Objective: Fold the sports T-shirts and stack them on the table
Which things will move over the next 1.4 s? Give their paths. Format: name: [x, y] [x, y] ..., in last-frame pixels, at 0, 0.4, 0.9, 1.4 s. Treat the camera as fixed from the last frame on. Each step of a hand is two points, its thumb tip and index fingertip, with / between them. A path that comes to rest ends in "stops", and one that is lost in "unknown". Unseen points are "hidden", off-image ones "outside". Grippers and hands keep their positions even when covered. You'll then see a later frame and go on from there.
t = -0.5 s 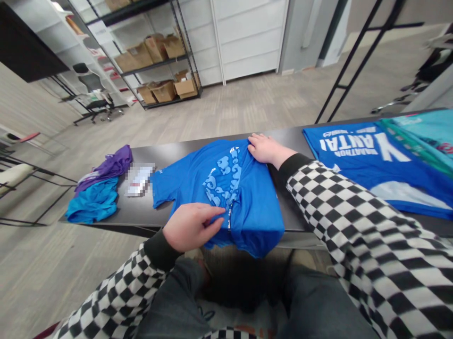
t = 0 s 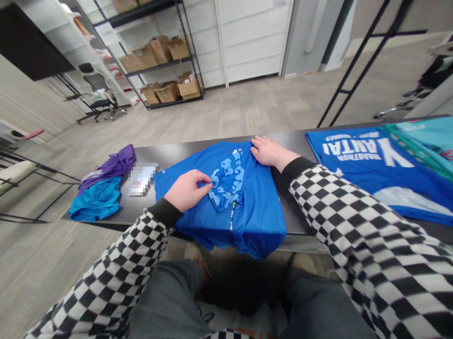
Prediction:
left hand: [214, 186]/[212, 185] [208, 187]/[211, 183] [209, 172]/[207, 173] [209, 159]/[202, 157]

